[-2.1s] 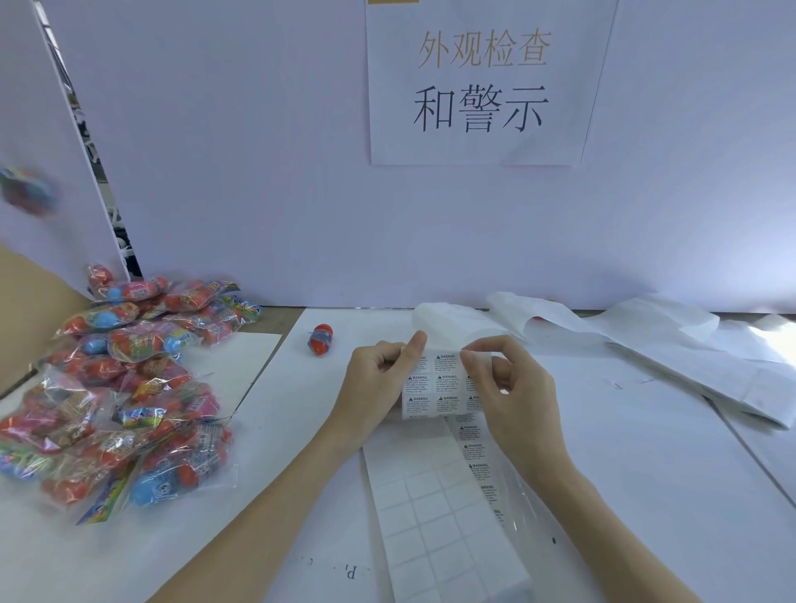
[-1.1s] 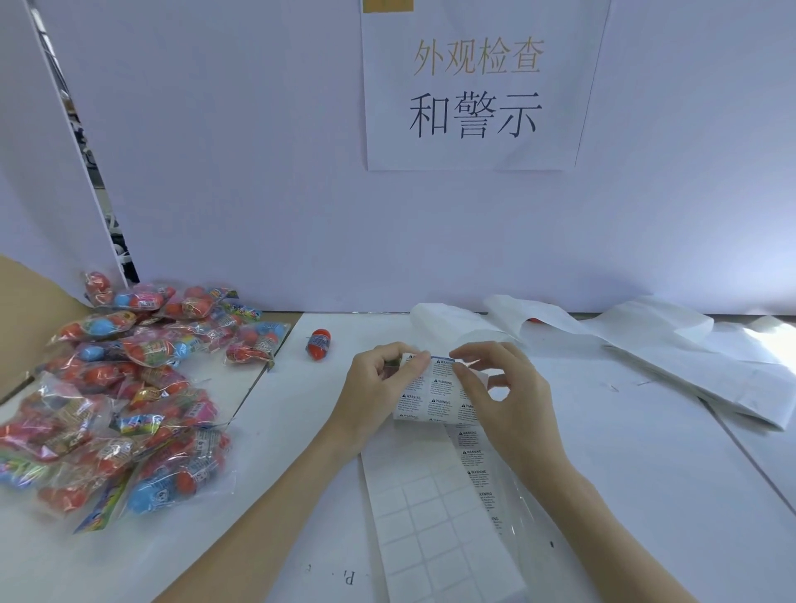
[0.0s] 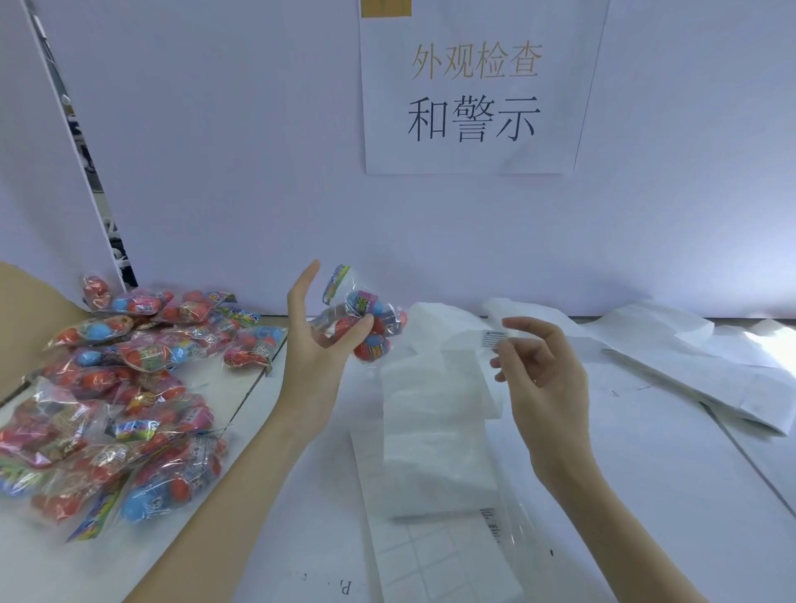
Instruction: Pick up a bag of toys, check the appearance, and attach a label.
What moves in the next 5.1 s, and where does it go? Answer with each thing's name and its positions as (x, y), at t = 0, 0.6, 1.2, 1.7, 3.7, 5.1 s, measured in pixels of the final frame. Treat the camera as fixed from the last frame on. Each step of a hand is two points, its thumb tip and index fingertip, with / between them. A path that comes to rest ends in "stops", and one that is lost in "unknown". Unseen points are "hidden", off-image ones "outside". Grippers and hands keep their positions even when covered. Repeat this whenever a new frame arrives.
clear bag of toy eggs: (363, 320) (369, 304) (409, 316) (397, 316) hidden hidden
clear bag of toy eggs: (251, 348) (251, 348) (251, 348) (251, 348) (255, 346) (455, 375)
small warning sticker: (494, 339) (489, 329) (439, 354) (428, 346) hidden hidden
left hand: (371, 320)/(325, 260) (378, 308)/(369, 275) (424, 334)/(435, 315) (419, 336)/(423, 308) (279, 363)/(272, 330) (445, 357)/(431, 367)
right hand: (505, 345)/(507, 325) (506, 337)/(537, 306) (450, 360)/(474, 323) (462, 356)/(480, 330) (519, 328)/(493, 300) (472, 361)/(455, 363)

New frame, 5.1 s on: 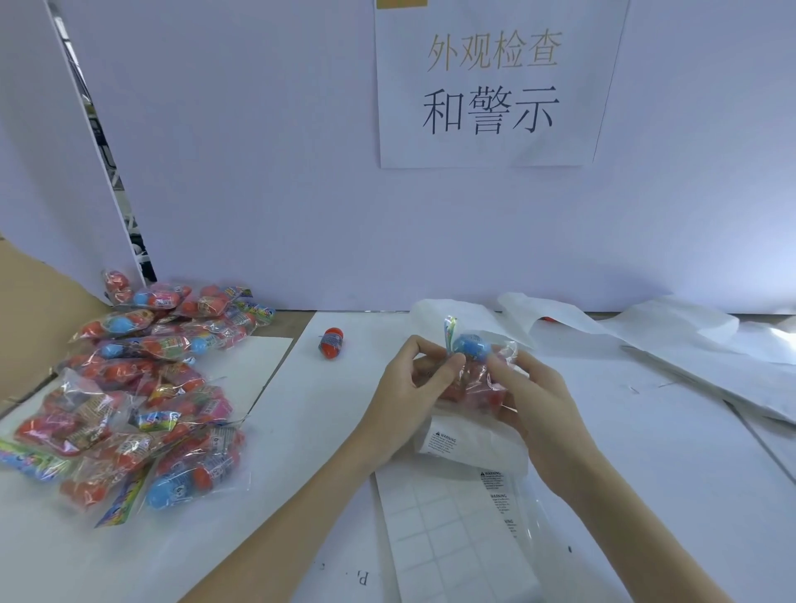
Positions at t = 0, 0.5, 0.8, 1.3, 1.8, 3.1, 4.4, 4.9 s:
clear bag of toy eggs: (473, 369) (465, 380) (455, 387) (441, 368) (460, 364) (466, 335) (470, 354) (452, 350)
left hand: (461, 352)/(446, 362) (428, 346)/(438, 351) (428, 338)/(424, 361) (403, 330)/(409, 346) (418, 316)/(438, 330) (437, 345)/(416, 323) (432, 350)/(445, 341) (417, 333)/(427, 334)
right hand: (488, 356)/(470, 358) (493, 353)/(470, 378) (481, 354)/(459, 367) (470, 361)/(458, 358) (484, 346)/(475, 337) (479, 358)/(500, 325) (511, 342)/(484, 336) (451, 391)/(469, 326)

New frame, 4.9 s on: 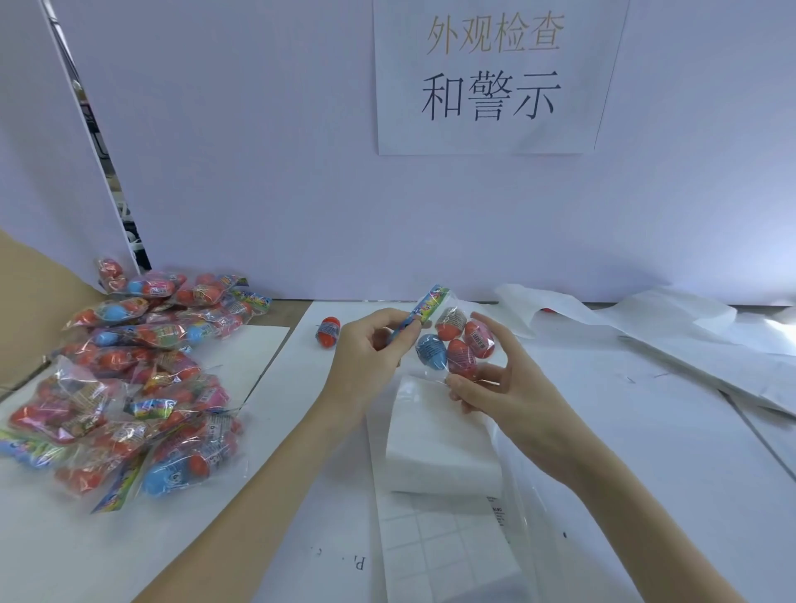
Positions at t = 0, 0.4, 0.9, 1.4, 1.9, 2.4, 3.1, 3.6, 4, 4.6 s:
strip of warning labels: (442, 441) (451, 424) (462, 390) (461, 379) (461, 375) (452, 376) (444, 387) (441, 392) (435, 399) (435, 398)
clear bag of toy eggs: (450, 338) (401, 307) (387, 313) (421, 324) (410, 320) (405, 322) (422, 332) (420, 342) stops
left hand: (415, 321)/(425, 323) (368, 300)/(380, 301) (399, 316)/(371, 264) (444, 341)/(444, 354) (431, 333)/(438, 339) (422, 319)/(440, 334) (429, 333)/(448, 351) (429, 351)/(422, 377) (429, 360)/(428, 378) (437, 348)/(439, 375)
right hand: (448, 380)/(467, 315) (439, 375)/(461, 319) (473, 357)/(469, 380) (479, 343)/(470, 351) (494, 347)/(482, 353) (489, 349)/(477, 346) (463, 367)/(455, 361) (458, 374)/(441, 374) (444, 385)/(443, 379) (445, 379)/(439, 382)

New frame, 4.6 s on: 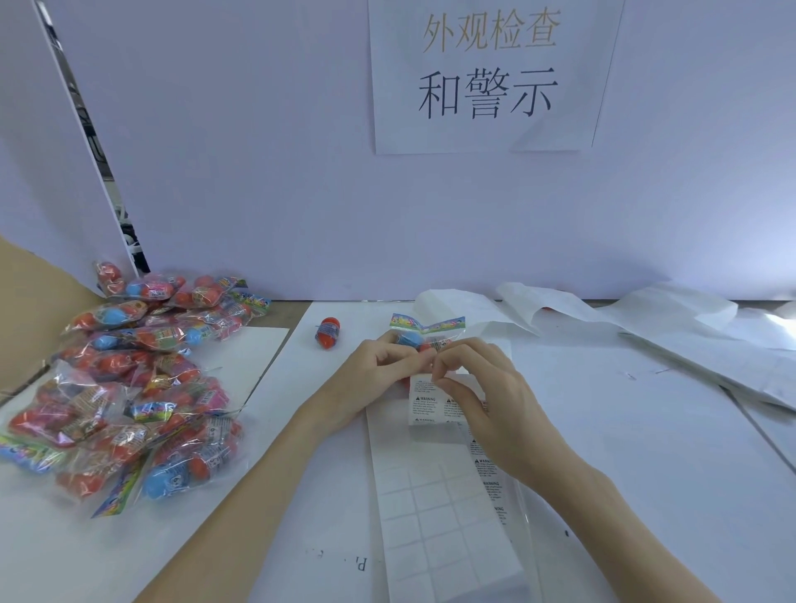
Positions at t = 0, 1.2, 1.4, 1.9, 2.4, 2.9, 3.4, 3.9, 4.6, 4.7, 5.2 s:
strip of warning labels: (435, 398) (459, 434) stops
clear bag of toy eggs: (425, 342) (412, 316) (426, 324) (431, 325) (432, 324) (425, 322) (438, 326) (450, 330) hidden hidden hidden
left hand: (437, 347)/(439, 374) (427, 328)/(426, 295) (445, 353)/(448, 310) (456, 354)/(451, 304) (449, 341)/(452, 309) (440, 336)/(444, 307) (449, 340)/(454, 310) (453, 342)/(451, 285) (302, 325)/(274, 313) (282, 333)/(239, 326) (274, 334)/(234, 325)
right hand: (446, 378)/(439, 382) (463, 346)/(463, 334) (466, 339)/(474, 318) (477, 341)/(481, 327) (475, 342)/(478, 335) (466, 351)/(473, 340) (471, 335)/(458, 339) (471, 347)/(461, 343) (557, 303)/(533, 251) (537, 314)/(509, 275) (492, 333)/(459, 324)

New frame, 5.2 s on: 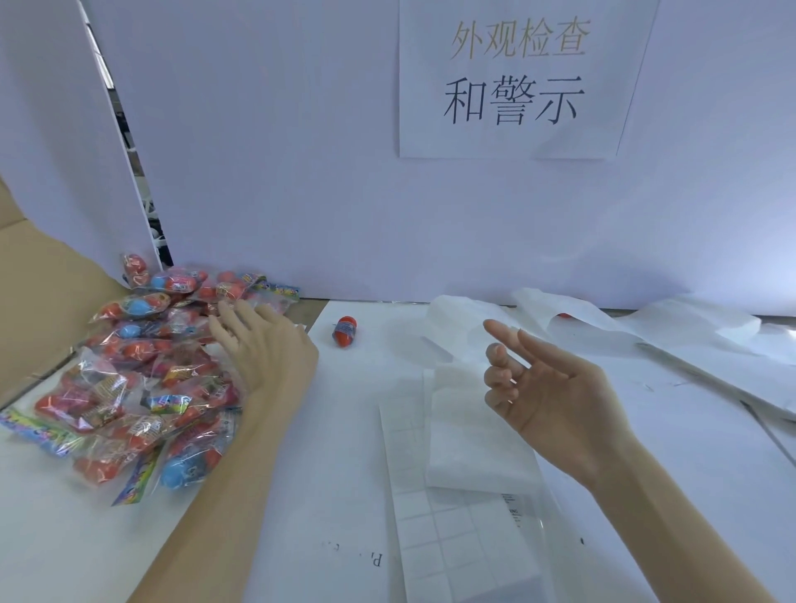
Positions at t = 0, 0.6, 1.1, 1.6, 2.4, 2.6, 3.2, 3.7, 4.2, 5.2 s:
clear bag of toy eggs: (193, 324) (324, 334) (418, 331) (482, 357) (487, 364) (469, 350) (481, 388) (487, 382) (487, 340) (490, 367)
left hand: (293, 330)/(254, 320) (332, 338)/(318, 312) (414, 293)/(396, 294) (452, 339)/(452, 335) (451, 328)/(448, 336) (430, 323)/(428, 334) (454, 334)/(455, 343) (451, 327)/(452, 343) (428, 323)/(433, 313) (451, 326)/(462, 341)
right hand: (513, 338)/(480, 328) (502, 348)/(474, 339) (490, 349)/(473, 332) (512, 349)/(489, 352) (528, 328)/(501, 341) (496, 337)/(486, 328) (507, 329)/(467, 354) (525, 326)/(488, 314) (493, 347)/(489, 335) (517, 342)/(535, 361)

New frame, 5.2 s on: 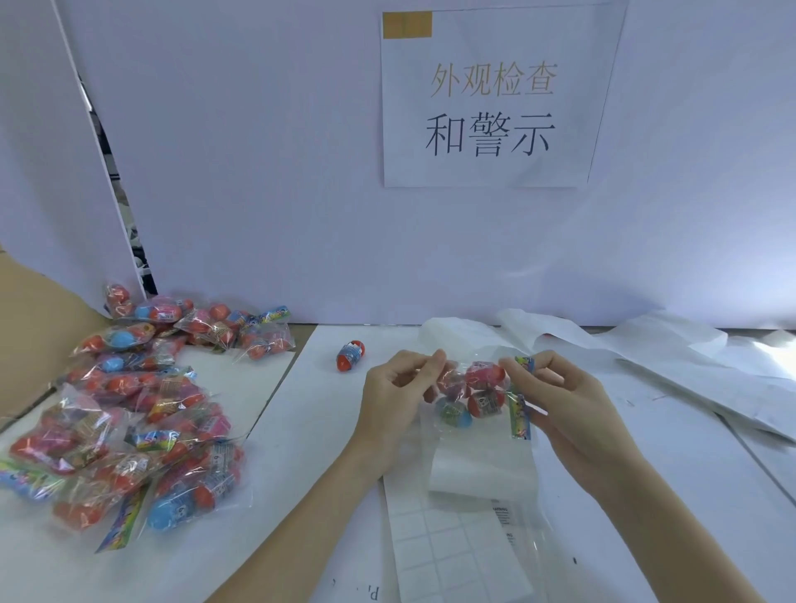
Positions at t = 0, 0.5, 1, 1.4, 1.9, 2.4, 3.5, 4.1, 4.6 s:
clear bag of toy eggs: (479, 393) (485, 342) (476, 379) (479, 382) (466, 375) (478, 382) (480, 379) (488, 388) (457, 373)
left hand: (440, 350)/(451, 365) (452, 354)/(466, 347) (442, 350)/(443, 347) (432, 338)/(432, 363) (411, 335)/(422, 358) (459, 368)/(449, 343) (459, 365)/(447, 326) (479, 384)/(460, 344) (445, 353)/(443, 328)
right hand: (503, 364)/(521, 382) (537, 332)/(510, 367) (496, 359)/(478, 360) (513, 345)/(488, 360) (486, 377)/(472, 361) (484, 388)/(478, 366) (490, 385)/(480, 370) (514, 361)/(511, 361) (501, 363)/(496, 368)

